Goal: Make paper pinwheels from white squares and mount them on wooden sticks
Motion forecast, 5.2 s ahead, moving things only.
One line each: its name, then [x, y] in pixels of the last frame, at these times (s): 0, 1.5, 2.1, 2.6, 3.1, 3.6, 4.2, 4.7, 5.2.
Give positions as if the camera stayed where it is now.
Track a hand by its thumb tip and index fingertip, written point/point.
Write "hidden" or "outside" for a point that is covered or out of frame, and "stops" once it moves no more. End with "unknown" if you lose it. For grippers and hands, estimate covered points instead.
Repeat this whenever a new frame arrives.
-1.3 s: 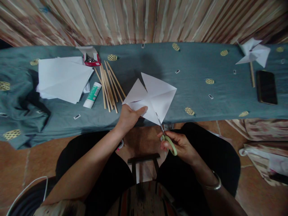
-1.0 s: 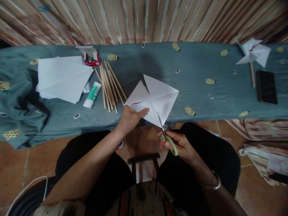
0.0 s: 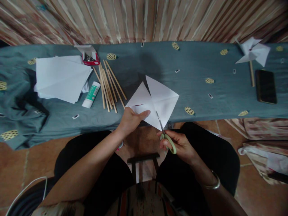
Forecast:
white paper square with diagonal cuts: [153, 101] [155, 105] [154, 106] [154, 106] [151, 104] [148, 100] [144, 95] stops
green-handled scissors: [164, 133] [165, 133] [165, 134] [165, 134] [168, 147] [182, 148] [169, 131] [176, 124] [175, 129]
right hand: [161, 141]/[157, 138] [161, 140]/[160, 143] [161, 140]/[159, 140] [162, 140]/[158, 140] [167, 158]/[164, 155] [195, 159]/[173, 150] [169, 138]/[162, 135] [175, 126]/[166, 127] [173, 132]/[168, 136]

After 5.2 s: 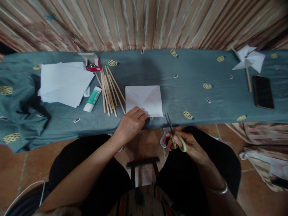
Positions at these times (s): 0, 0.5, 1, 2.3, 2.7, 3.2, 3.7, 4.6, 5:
green-handled scissors: [174, 134] [168, 139] [166, 138] [165, 137] [165, 137] [166, 136] [163, 139] [160, 135] [160, 135]
left hand: [145, 118]/[145, 119] [141, 121]/[145, 120] [142, 121]/[145, 120] [141, 121]/[145, 120] [140, 121]/[144, 120] [145, 125]/[145, 123] [152, 121]/[156, 130] [157, 123]/[158, 132] [157, 123]/[158, 132]
right hand: [172, 137]/[167, 141] [169, 145]/[161, 144] [167, 144]/[160, 143] [162, 145]/[159, 141] [161, 145]/[159, 142] [161, 144]/[160, 142] [159, 147]/[158, 146] [158, 140]/[158, 145] [158, 141]/[160, 147]

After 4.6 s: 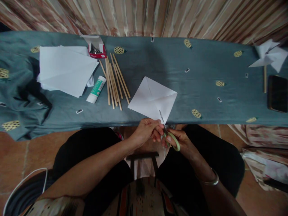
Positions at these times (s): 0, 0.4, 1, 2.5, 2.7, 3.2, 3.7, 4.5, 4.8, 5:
white paper square with diagonal cuts: [153, 100] [153, 100] [154, 101] [156, 104] [156, 104] [156, 104] [156, 105] [156, 103] [159, 103] [161, 104]
green-handled scissors: [166, 131] [166, 131] [166, 130] [167, 130] [167, 130] [167, 130] [166, 130] [184, 144] [222, 153] [228, 122]
left hand: [164, 119]/[164, 129] [164, 119]/[164, 129] [165, 122]/[165, 132] [165, 126]/[165, 138] [164, 127]/[165, 139] [164, 127]/[165, 139] [166, 126]/[165, 139] [163, 119]/[163, 134] [166, 119]/[166, 134] [169, 119]/[166, 134]
right hand: [165, 137]/[163, 142] [165, 138]/[165, 144] [164, 137]/[165, 142] [163, 136]/[165, 141] [163, 137]/[165, 141] [163, 137]/[165, 141] [163, 137]/[165, 141] [186, 157]/[182, 155] [247, 167]/[198, 143] [235, 130]/[202, 119]

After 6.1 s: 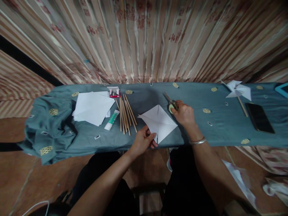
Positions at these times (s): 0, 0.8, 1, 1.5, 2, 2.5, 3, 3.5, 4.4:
green-handled scissors: [171, 104] [155, 97] stops
green and white glue stick: [112, 119] [112, 119] [112, 119] [118, 118] [124, 117] [167, 125] [177, 133] [177, 134] [165, 119]
white glue stick cap: [108, 127] [108, 127] [108, 127] [111, 121] [115, 114] [156, 123] [167, 138] [165, 141] [162, 142]
left hand: [159, 133]/[155, 131] [156, 136]/[153, 137] [156, 136]/[155, 137] [156, 138]/[157, 140] [151, 135]/[149, 144] [158, 130]/[157, 118] [172, 142]/[172, 139] [170, 146]/[170, 142] [163, 147]/[162, 140]
right hand: [172, 108]/[175, 102] [155, 99]/[158, 97] [154, 99]/[158, 97] unknown

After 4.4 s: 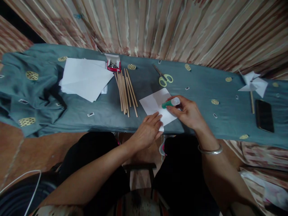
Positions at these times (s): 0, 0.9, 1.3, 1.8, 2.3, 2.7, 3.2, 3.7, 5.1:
green and white glue stick: [171, 103] [168, 102] [167, 101] [167, 102] [168, 102] [167, 102] [167, 102] [179, 99] [173, 108]
white glue stick cap: [161, 128] [161, 130] [162, 129] [162, 129] [162, 129] [162, 129] [162, 129] [162, 128] [159, 113]
left hand: [162, 133]/[162, 126] [162, 132]/[162, 128] [162, 132]/[162, 127] [162, 132]/[161, 127] [162, 132]/[162, 126] [162, 132]/[162, 126] [162, 132]/[162, 126] [162, 131]/[162, 126] [163, 119]/[161, 112]
right hand: [167, 108]/[167, 103] [163, 109]/[164, 107] [162, 108]/[164, 106] [163, 108]/[163, 105] [163, 107]/[164, 106] [163, 108]/[164, 107] [162, 108]/[164, 107] [173, 103]/[173, 99] [175, 108]/[173, 107]

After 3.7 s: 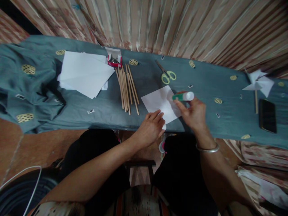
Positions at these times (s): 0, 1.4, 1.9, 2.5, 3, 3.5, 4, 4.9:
green and white glue stick: [183, 97] [176, 107] [161, 106] [108, 92] stops
white glue stick cap: [164, 127] [161, 111] [148, 109] [99, 97] [101, 100] stops
left hand: [164, 130]/[164, 125] [166, 117]/[163, 110] [156, 114]/[155, 105] [105, 98]/[103, 93] [132, 111]/[133, 102] [154, 111]/[158, 106] [152, 109]/[156, 103] [162, 118]/[165, 113]
right hand: [176, 101]/[176, 97] [179, 106]/[176, 105] [162, 106]/[161, 104] [176, 103]/[174, 100] [165, 127]/[165, 115] [163, 129]/[163, 118] [163, 125]/[166, 113] [167, 115]/[166, 115]

